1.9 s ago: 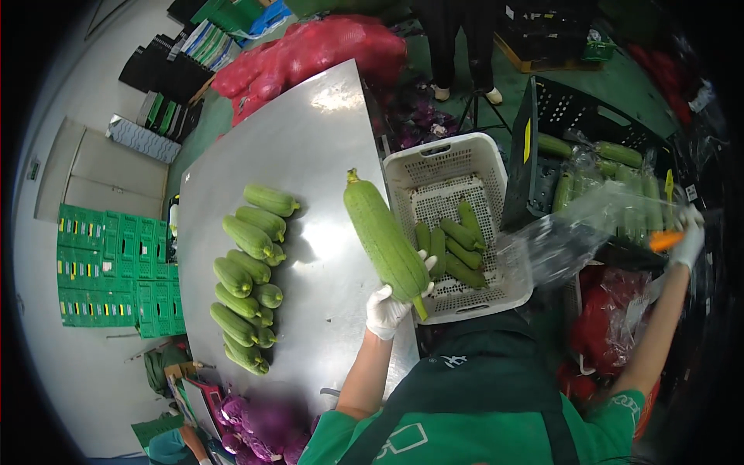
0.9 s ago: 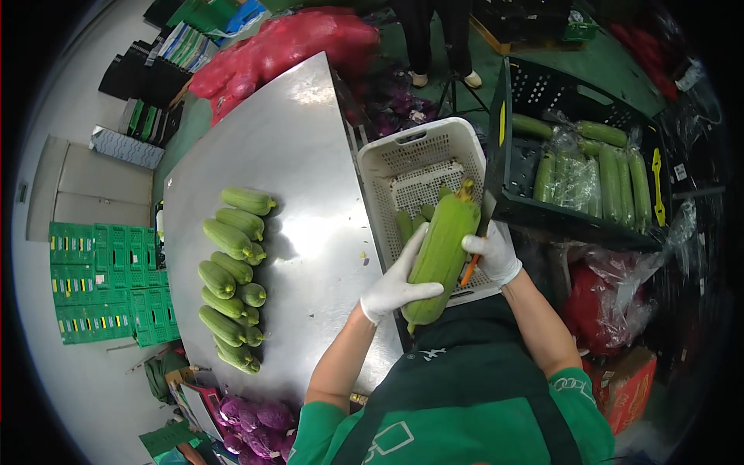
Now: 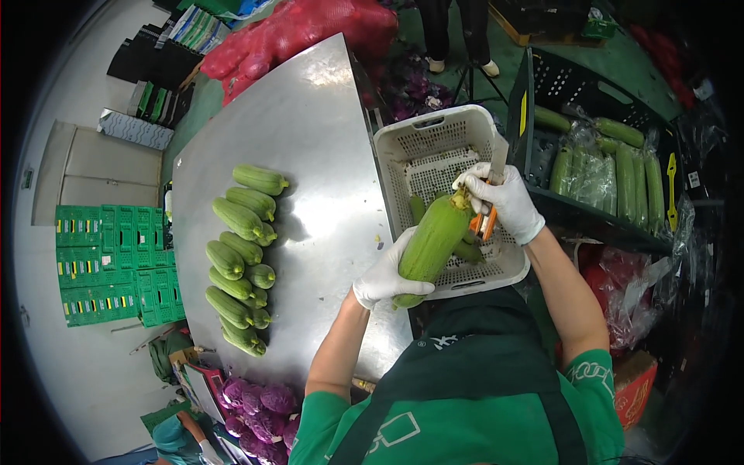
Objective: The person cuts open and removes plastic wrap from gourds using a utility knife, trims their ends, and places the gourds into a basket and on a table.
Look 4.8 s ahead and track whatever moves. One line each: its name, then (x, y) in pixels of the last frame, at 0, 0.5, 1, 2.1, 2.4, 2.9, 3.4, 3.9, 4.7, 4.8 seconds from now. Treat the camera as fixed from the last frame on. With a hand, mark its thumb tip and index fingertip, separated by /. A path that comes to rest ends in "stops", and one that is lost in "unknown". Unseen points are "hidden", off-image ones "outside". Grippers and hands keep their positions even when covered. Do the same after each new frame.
green gourd: (432, 248) (404, 230) (356, 223) (350, 263) (324, 285) (212, 300) stops
green gourd: (551, 119) (551, 119) (551, 119) (551, 119) (551, 119) (551, 119) (551, 119) (551, 119) (576, 139) (593, 135)
orange-handled knife: (491, 200) (476, 213) (492, 209) (443, 233) (464, 247) (496, 268) (490, 263) (556, 276) (608, 282) (611, 270)
clear plastic wrap: (555, 119) (555, 119) (555, 119) (555, 119) (555, 119) (555, 119) (555, 119) (555, 119) (583, 134) (601, 128)
left hand: (434, 287)/(429, 227) (392, 256)/(374, 217) (384, 238)/(364, 213) (340, 255)/(363, 239) (309, 277)/(329, 257) (216, 288)/(215, 295) (209, 278)/(196, 279) (566, 136)/(562, 114) (586, 151)/(579, 150) (605, 147)/(596, 140)
right hand: (466, 175)/(458, 181) (445, 203)/(437, 195) (483, 163)/(472, 164) (404, 248)/(405, 225) (453, 209)/(455, 211) (467, 243)/(468, 245) (480, 237)/(473, 234) (547, 268)/(546, 260) (603, 264)/(598, 259) (604, 255)/(600, 249)

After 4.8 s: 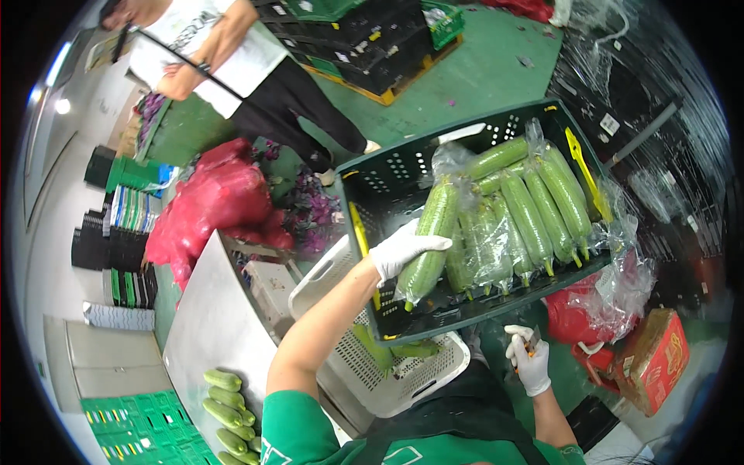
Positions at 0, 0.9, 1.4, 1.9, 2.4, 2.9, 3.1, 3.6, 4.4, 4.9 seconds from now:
green gourd: (429, 241) (291, 413) (290, 419) (298, 414) (319, 414) (293, 417) (284, 419) (290, 409) (297, 410) (300, 408)
orange-handled knife: (529, 345) (344, 416) (348, 420) (360, 415) (335, 387) (327, 424) (321, 420) (330, 413) (335, 413) (344, 416)
clear plastic wrap: (434, 227) (283, 413) (282, 421) (290, 416) (310, 414) (282, 415) (273, 417) (281, 407) (288, 405) (291, 402)
left hand: (449, 244)/(448, 226) (279, 410)/(297, 398) (273, 417)/(287, 401) (280, 410)/(294, 396) (300, 409)/(314, 395) (293, 413)/(300, 402) (319, 435)/(294, 431) (315, 432)/(315, 434) (322, 434)/(316, 434) (311, 432)/(310, 433)
right hand: (513, 337)/(507, 332) (330, 421)/(322, 406) (339, 420)/(318, 412) (348, 417)/(330, 406) (323, 383)/(302, 374) (320, 427)/(311, 422) (317, 427)/(312, 423) (322, 417)/(322, 420) (332, 427)/(329, 416) (332, 424)/(329, 410)

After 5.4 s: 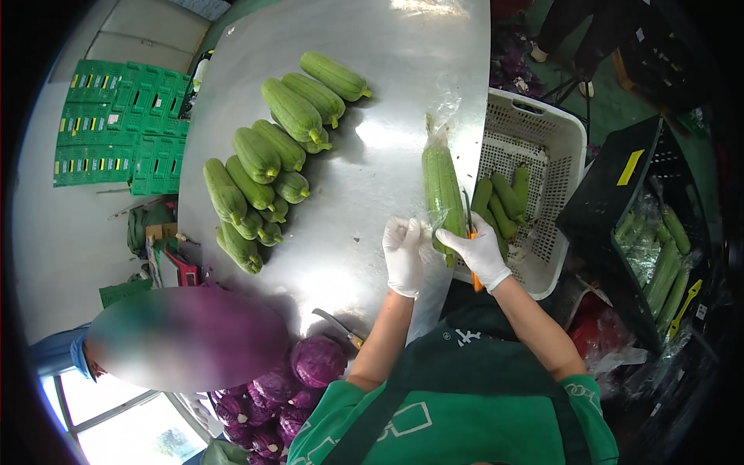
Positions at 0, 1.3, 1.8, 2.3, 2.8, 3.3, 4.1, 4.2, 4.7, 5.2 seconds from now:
green gourd: (443, 198) (429, 201) (447, 203) (482, 241) (554, 256) (563, 271) (534, 269) (532, 268) (508, 233) (505, 206)
orange-handled knife: (473, 242) (432, 204) (477, 155) (653, 237) (635, 261) (610, 288) (594, 275) (597, 273) (575, 249) (566, 279)
clear plastic wrap: (441, 180) (429, 174) (448, 179) (630, 202) hidden hidden hidden hidden hidden hidden
left hand: (414, 221)/(411, 226) (434, 256)/(403, 235) (443, 233)/(412, 193) (462, 268)/(459, 228) (525, 277)/(545, 234) (535, 258)/(566, 286) (512, 246)/(542, 273) (511, 242)/(544, 271) (489, 226)/(532, 247) (495, 191)/(519, 194)
right hand: (439, 232)/(446, 215) (403, 224)/(406, 216) (440, 137)/(445, 142) (674, 191)/(669, 190) unknown

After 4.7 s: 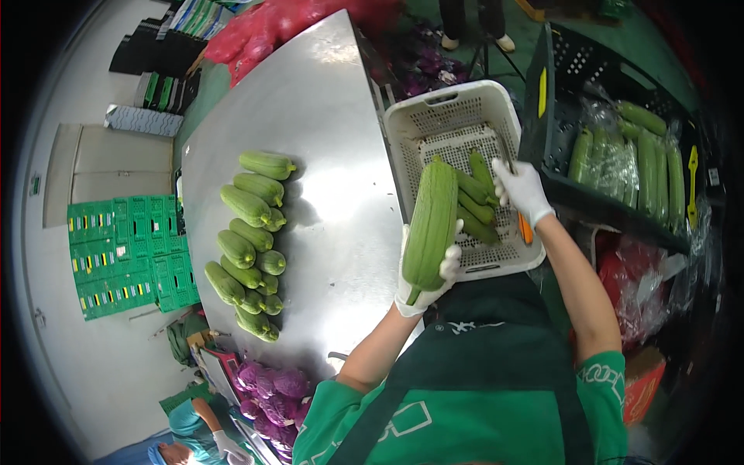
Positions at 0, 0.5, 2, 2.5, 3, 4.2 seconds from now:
green gourd: (430, 226) (413, 205) (392, 243) (361, 253) (241, 222) hidden
orange-handled knife: (517, 203) (506, 239) (393, 190) (381, 203) (419, 202) (625, 269)
left hand: (413, 228)/(457, 227) (392, 199)/(425, 187) (419, 273)/(387, 246) (381, 271)/(343, 259) (245, 225)/(236, 232) (573, 188)/(554, 161)
right hand: (488, 166)/(496, 180) (480, 239)/(471, 207) (374, 215)/(375, 199) (357, 221)/(349, 213) (396, 200)/(392, 199) (626, 251)/(619, 242)

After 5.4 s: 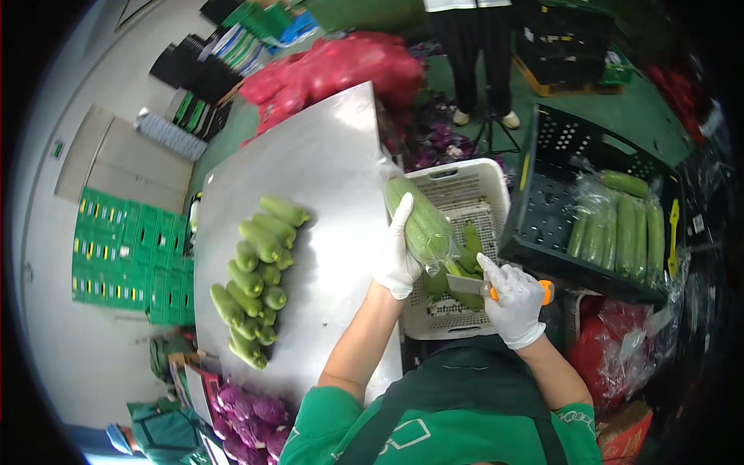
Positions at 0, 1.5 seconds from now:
plastic-wrapped green gourd: (420, 223) (345, 283)
orange-handled knife: (502, 289) (389, 306)
left hand: (407, 196)/(423, 196) (378, 326)/(357, 313)
right hand: (491, 285)/(482, 255) (378, 310)/(380, 306)

